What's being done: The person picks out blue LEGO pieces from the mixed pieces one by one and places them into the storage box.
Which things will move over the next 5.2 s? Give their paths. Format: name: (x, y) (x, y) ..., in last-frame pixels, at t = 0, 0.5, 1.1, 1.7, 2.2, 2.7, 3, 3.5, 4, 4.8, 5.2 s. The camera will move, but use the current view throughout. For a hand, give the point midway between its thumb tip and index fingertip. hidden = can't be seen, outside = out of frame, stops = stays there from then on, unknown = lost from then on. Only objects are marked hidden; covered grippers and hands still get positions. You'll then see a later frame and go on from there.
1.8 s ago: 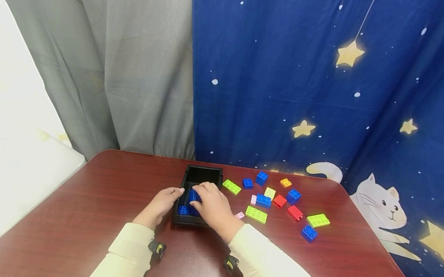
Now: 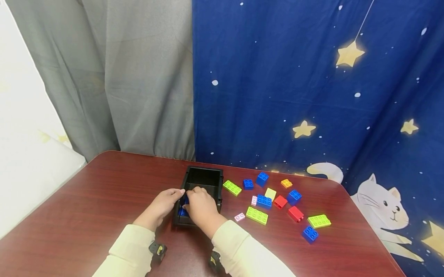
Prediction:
right hand: (181, 201) (181, 201) (181, 201) (182, 201) (182, 199) (182, 199) (184, 200) (189, 199) (200, 196) (218, 194) (234, 193)

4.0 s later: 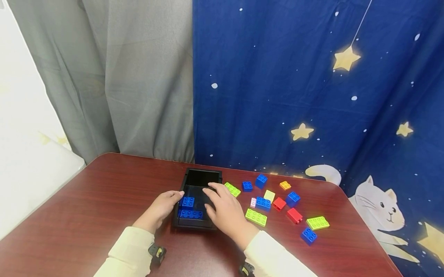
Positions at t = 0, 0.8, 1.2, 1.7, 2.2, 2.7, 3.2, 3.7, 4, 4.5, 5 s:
blue rectangular LEGO brick: (263, 203) (263, 203) (263, 203) (263, 203) (263, 203) (263, 203) (263, 203) (259, 202) (258, 202) (258, 198) (257, 195)
right hand: (199, 198) (217, 195) (233, 194) (245, 194) (251, 197) (255, 201) (256, 201) (255, 202) (254, 202) (253, 202) (252, 195)

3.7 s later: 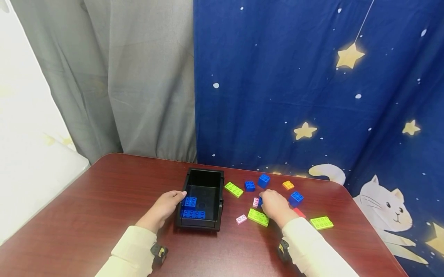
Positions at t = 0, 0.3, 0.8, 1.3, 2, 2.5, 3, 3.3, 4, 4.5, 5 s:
blue rectangular LEGO brick: (261, 202) (260, 201) (259, 198) (259, 195) (245, 191) (234, 187) (219, 183) (208, 181) (197, 186) (197, 194) hidden
right hand: (257, 202) (256, 201) (255, 202) (254, 195) (241, 192) (229, 186) (215, 180) (204, 180) (194, 185) (196, 193) (198, 198)

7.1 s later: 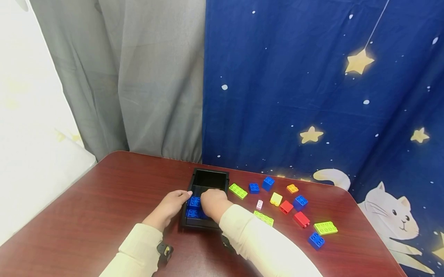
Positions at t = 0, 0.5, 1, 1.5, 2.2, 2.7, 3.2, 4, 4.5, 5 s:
right hand: (203, 208) (204, 212) (203, 215) (202, 214) (233, 180) (246, 186) (245, 190) stops

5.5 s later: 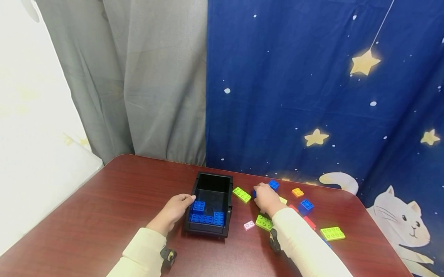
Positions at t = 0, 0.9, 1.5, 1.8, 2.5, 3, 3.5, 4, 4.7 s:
blue square LEGO brick: (255, 193) (253, 193) (251, 188) (247, 182) (228, 182) (217, 193) (213, 200) (209, 203) (208, 205)
right hand: (251, 194) (249, 195) (246, 189) (241, 183) (223, 184) (211, 194) (206, 201) (203, 205) (202, 208)

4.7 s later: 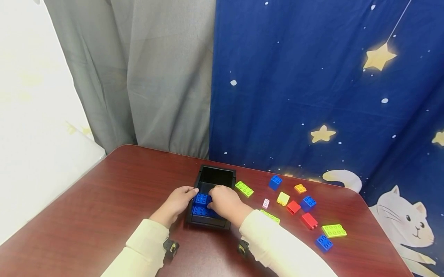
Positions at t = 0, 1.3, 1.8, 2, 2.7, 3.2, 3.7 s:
right hand: (204, 202) (203, 202) (203, 204) (203, 204) (204, 205) (206, 203) (211, 192)

